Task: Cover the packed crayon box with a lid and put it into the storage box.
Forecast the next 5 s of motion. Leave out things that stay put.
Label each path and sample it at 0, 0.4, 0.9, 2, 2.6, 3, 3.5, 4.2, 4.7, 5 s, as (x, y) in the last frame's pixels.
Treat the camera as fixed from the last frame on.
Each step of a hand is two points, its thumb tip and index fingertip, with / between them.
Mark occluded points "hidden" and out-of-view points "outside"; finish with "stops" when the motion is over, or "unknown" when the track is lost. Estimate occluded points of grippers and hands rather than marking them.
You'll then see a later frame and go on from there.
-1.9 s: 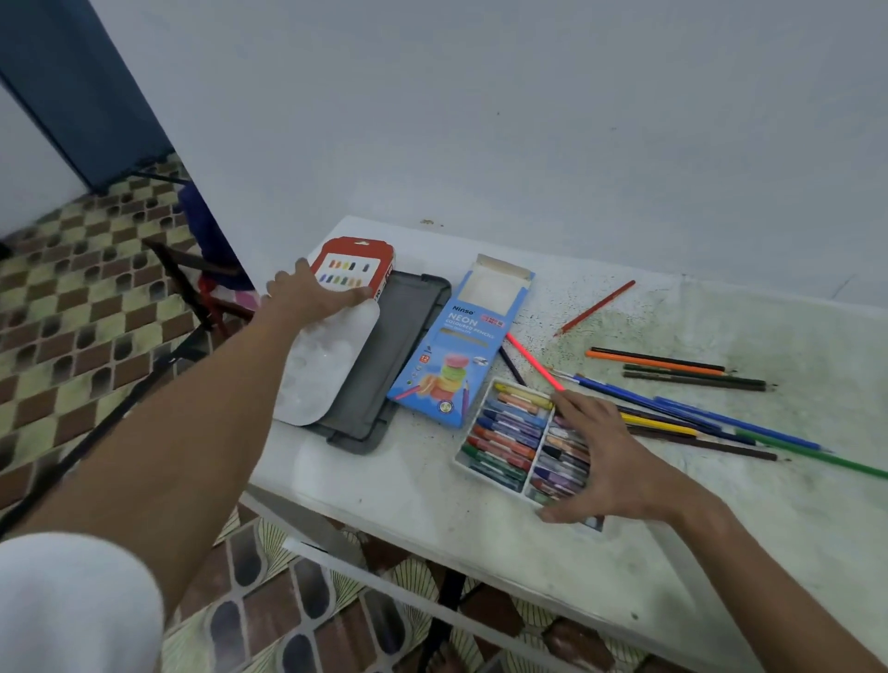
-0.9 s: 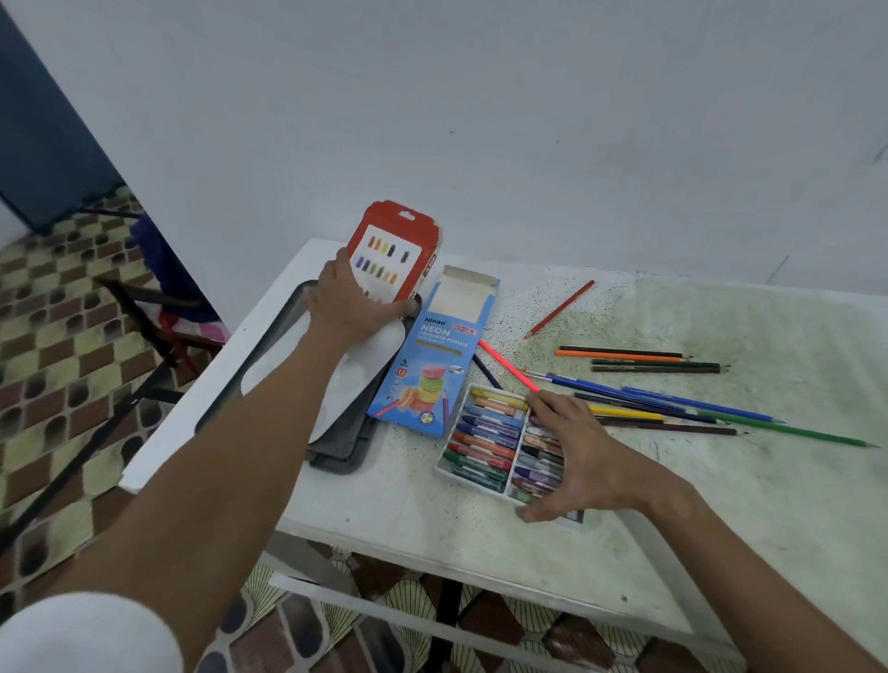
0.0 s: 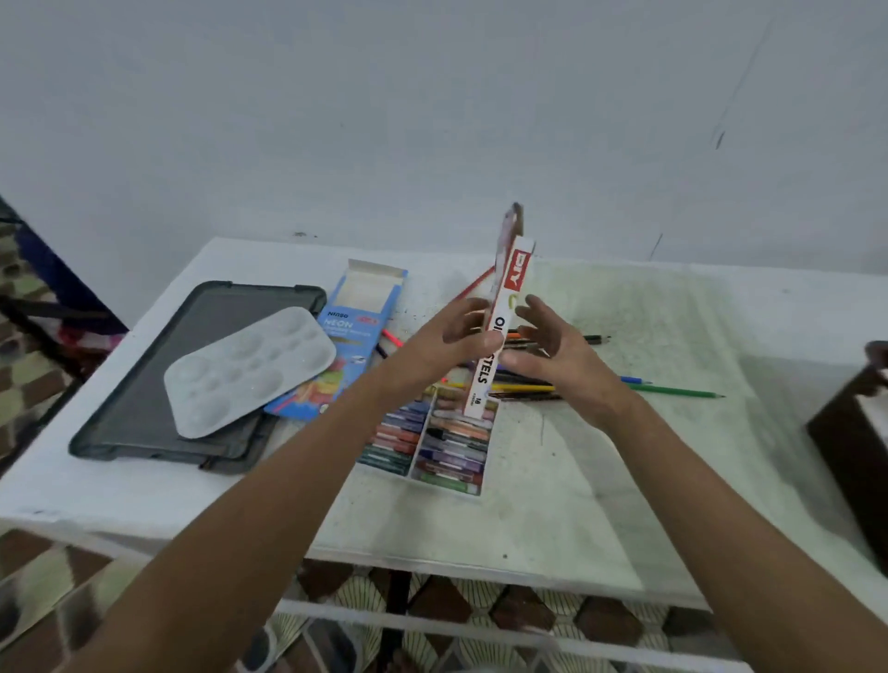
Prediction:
red and white oil pastels box: (499, 316) (554, 369) (638, 462) (647, 479) (650, 479) (647, 477) (642, 473) (628, 465) stops
tray of colored crayons: (420, 438) (420, 438) (437, 434) (515, 463) (518, 465) (530, 467) (541, 463) hidden hidden hidden
left hand: (504, 339)/(504, 308) (499, 419)/(486, 344) (451, 484)/(452, 367) (539, 522)/(517, 402) (545, 524)/(533, 399) (563, 523)/(550, 403) (533, 527)/(524, 388) (542, 426)/(524, 381) (549, 458)/(535, 424) (561, 462)/(549, 418)
right hand: (494, 361)/(519, 298) (540, 419)/(555, 316) (643, 523)/(619, 390) (621, 544)/(602, 407) (627, 545)/(601, 411) (616, 542)/(592, 416) (642, 542)/(618, 412) (646, 534)/(647, 401) (655, 532)/(626, 402) (647, 529)/(625, 408)

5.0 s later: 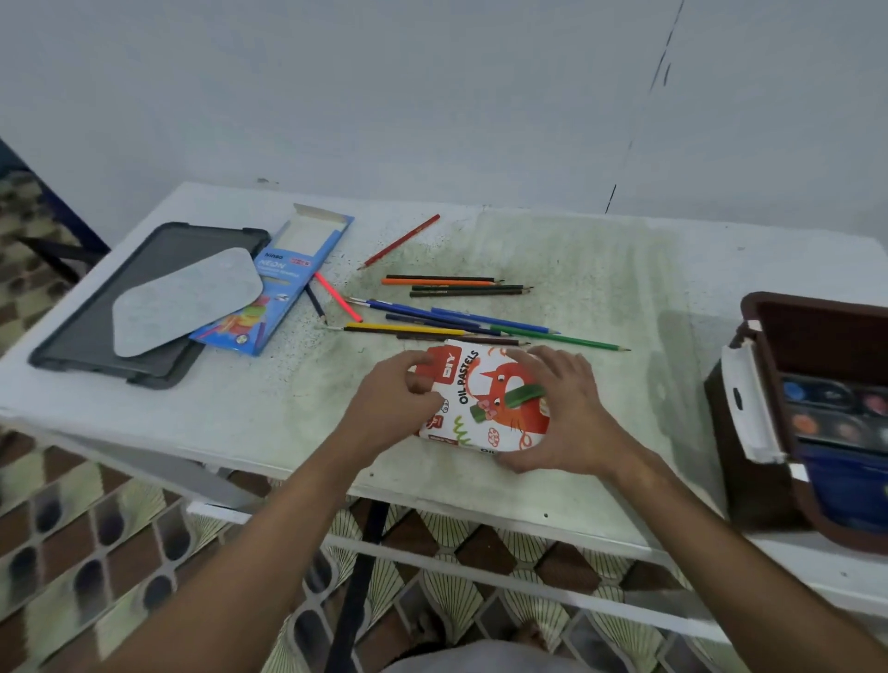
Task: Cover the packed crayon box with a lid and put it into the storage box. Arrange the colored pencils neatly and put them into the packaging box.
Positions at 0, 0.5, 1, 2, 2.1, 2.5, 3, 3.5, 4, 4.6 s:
red and white oil pastels box: (488, 398) (497, 358) (783, 340) (845, 435) (840, 434) (862, 437) (844, 417) stops
white paint palette: (186, 301) (186, 301) (186, 301) (186, 301) (186, 301) (186, 301) (186, 301) (186, 287) (163, 282) (166, 291)
left hand: (432, 396)/(435, 357) (441, 347)/(424, 262) (721, 390)/(756, 240) outside/(835, 395) outside/(828, 393) outside/(854, 392) (493, 255)/(475, 219) (214, 326)/(201, 291) (203, 293)/(190, 277) (278, 322)/(248, 310)
right hand: (499, 460)/(507, 351) (493, 434)/(527, 297) (877, 455)/outside outside outside outside (573, 239)/(557, 199) (254, 309)/(279, 286) (274, 315)/(302, 274) (287, 305)/(308, 275)

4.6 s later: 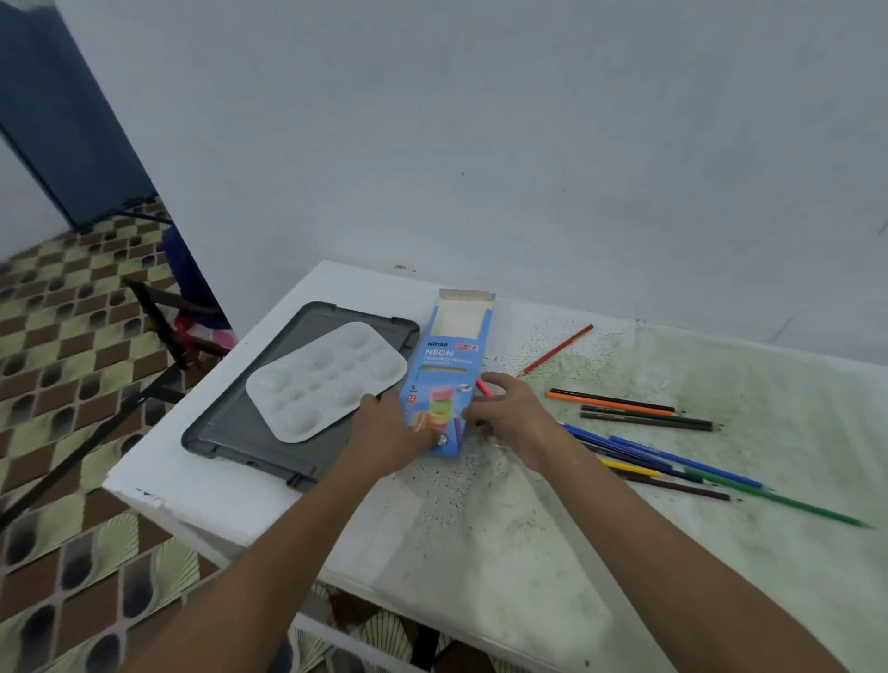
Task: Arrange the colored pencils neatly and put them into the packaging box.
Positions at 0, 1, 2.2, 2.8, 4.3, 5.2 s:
blue colored pencil box: (447, 372) (668, 574) (694, 568) stops
pink and dark pencil pair: (484, 389) (484, 389) (484, 389) (516, 418) (545, 433) (535, 438)
navy and brown pencil pair: (666, 480) (666, 480) (666, 480) (666, 480) (643, 469) (637, 468)
blue and green pencil pair: (721, 476) (721, 476) (721, 476) (676, 456) (651, 447) (644, 443)
left hand: (449, 434)/(406, 410) (556, 516)/(531, 468) (550, 443)/(535, 420) (524, 422)/(532, 411) (518, 432)/(530, 407) (483, 440)/(492, 401)
right hand: (461, 417)/(474, 382) (769, 564)/(715, 548) (754, 551)/(752, 472) (765, 488)/(733, 442) (708, 482)/(694, 450) (705, 486)/(679, 457)

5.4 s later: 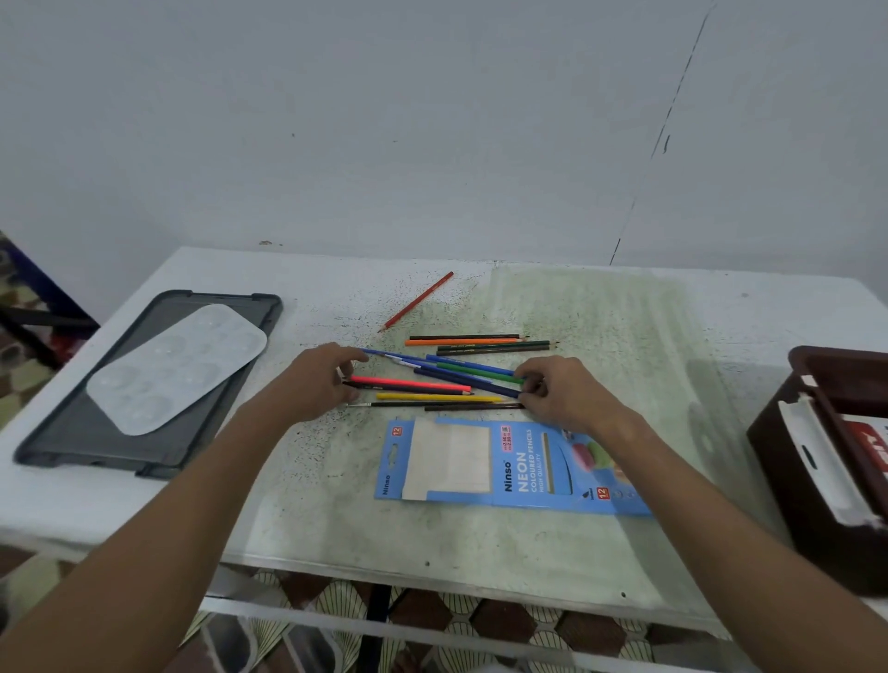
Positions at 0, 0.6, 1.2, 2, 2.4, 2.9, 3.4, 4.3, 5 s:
pink and dark pencil pair: (402, 384) (412, 384) (396, 383) (400, 386) (414, 381) (411, 375) (434, 448) (448, 442) (470, 437)
navy and brown pencil pair: (476, 390) (482, 377) (566, 302) (506, 400) (498, 404) (516, 396) (519, 417) (527, 424) (530, 425)
left hand: (357, 394)/(365, 359) (363, 396)/(385, 375) (394, 398)/(360, 352) (332, 391)/(375, 364) (383, 371)/(406, 340) (376, 372)/(400, 342) (395, 441)/(425, 381) (420, 446)/(428, 412) (466, 450)/(458, 423)
right hand: (523, 395)/(515, 375) (535, 380)/(530, 353) (614, 251)/(629, 225) (569, 402)/(568, 379) (545, 413)/(529, 381) (564, 407)/(555, 375) (566, 442)/(566, 408) (568, 437)/(574, 400) (571, 437)/(576, 400)

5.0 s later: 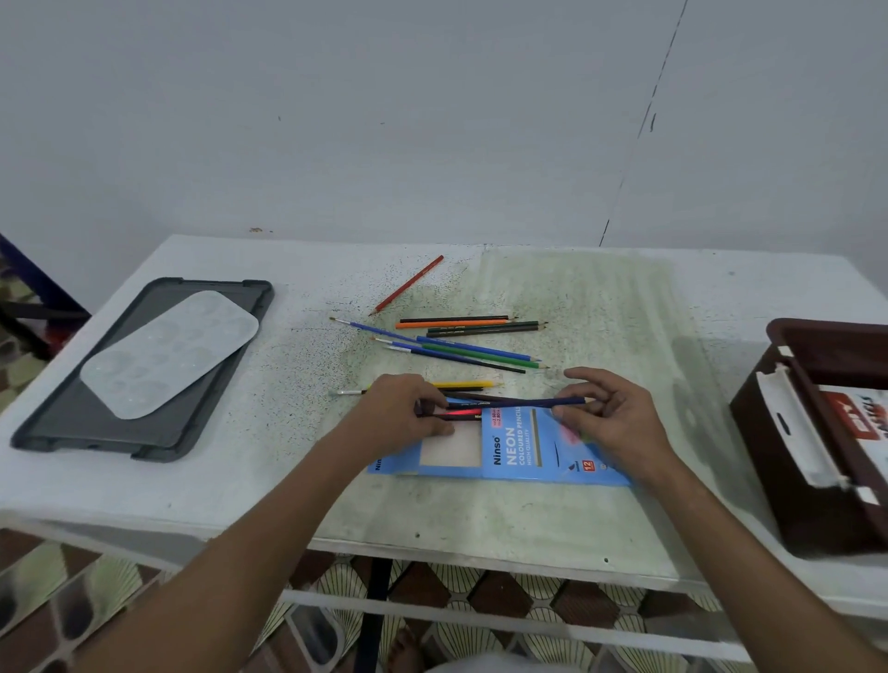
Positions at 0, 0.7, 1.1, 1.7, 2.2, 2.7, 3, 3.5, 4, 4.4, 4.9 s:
navy and brown pencil pair: (516, 401) (516, 401) (524, 395) (529, 360) (491, 344) (502, 386) (463, 362) (444, 409) (452, 420) (428, 424) (448, 419)
left hand: (455, 427)/(448, 402) (444, 423)/(437, 401) (439, 414)/(429, 393) (514, 374)/(520, 369) (475, 331)/(466, 282) (464, 336)/(472, 303) (404, 350)/(405, 324) (406, 404)/(416, 395) (421, 423)/(428, 420) (393, 425)/(397, 408) (437, 437)/(423, 387)
right hand: (557, 412)/(562, 376) (557, 411)/(565, 376) (567, 405)/(572, 370) (555, 370)/(567, 313) (486, 329)/(518, 244) (466, 367)/(504, 261) (520, 384)/(526, 314) (504, 427)/(510, 354) (509, 478)/(514, 372) (512, 486)/(512, 379) (509, 482)/(510, 378)

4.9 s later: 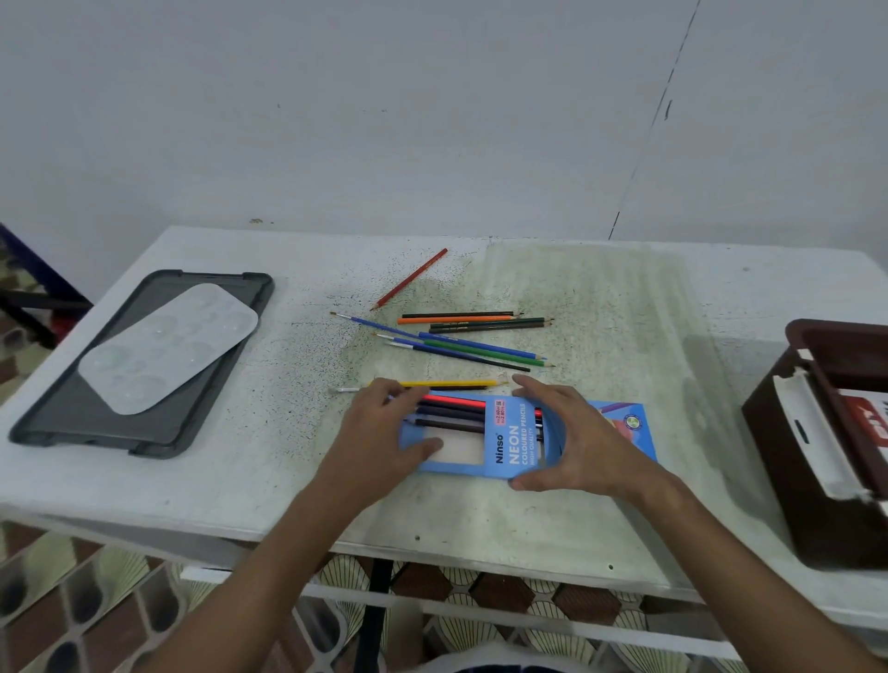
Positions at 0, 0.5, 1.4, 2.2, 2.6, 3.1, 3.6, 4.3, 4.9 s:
yellow and black pencil pair: (444, 383) (444, 383) (427, 382) (455, 303) (473, 302) (470, 268) (407, 395) (394, 458) (434, 469)
blue and green pencil pair: (483, 348) (483, 348) (483, 348) (481, 344) (486, 340) (512, 335) (508, 361) (504, 370) (504, 372)
left hand: (438, 437)/(425, 385) (403, 430)/(405, 417) (385, 374)/(395, 353) (417, 316)/(428, 311) (439, 314)/(449, 311) (442, 301)/(441, 285) (427, 407)/(388, 381) (423, 452)/(405, 452) (420, 462)/(420, 435)
right hand: (512, 485)/(514, 377) (509, 477)/(512, 383) (526, 375)/(520, 347) (538, 369)/(522, 329) (542, 369)/(535, 325) (571, 350)/(579, 315) (558, 380)/(570, 352) stops

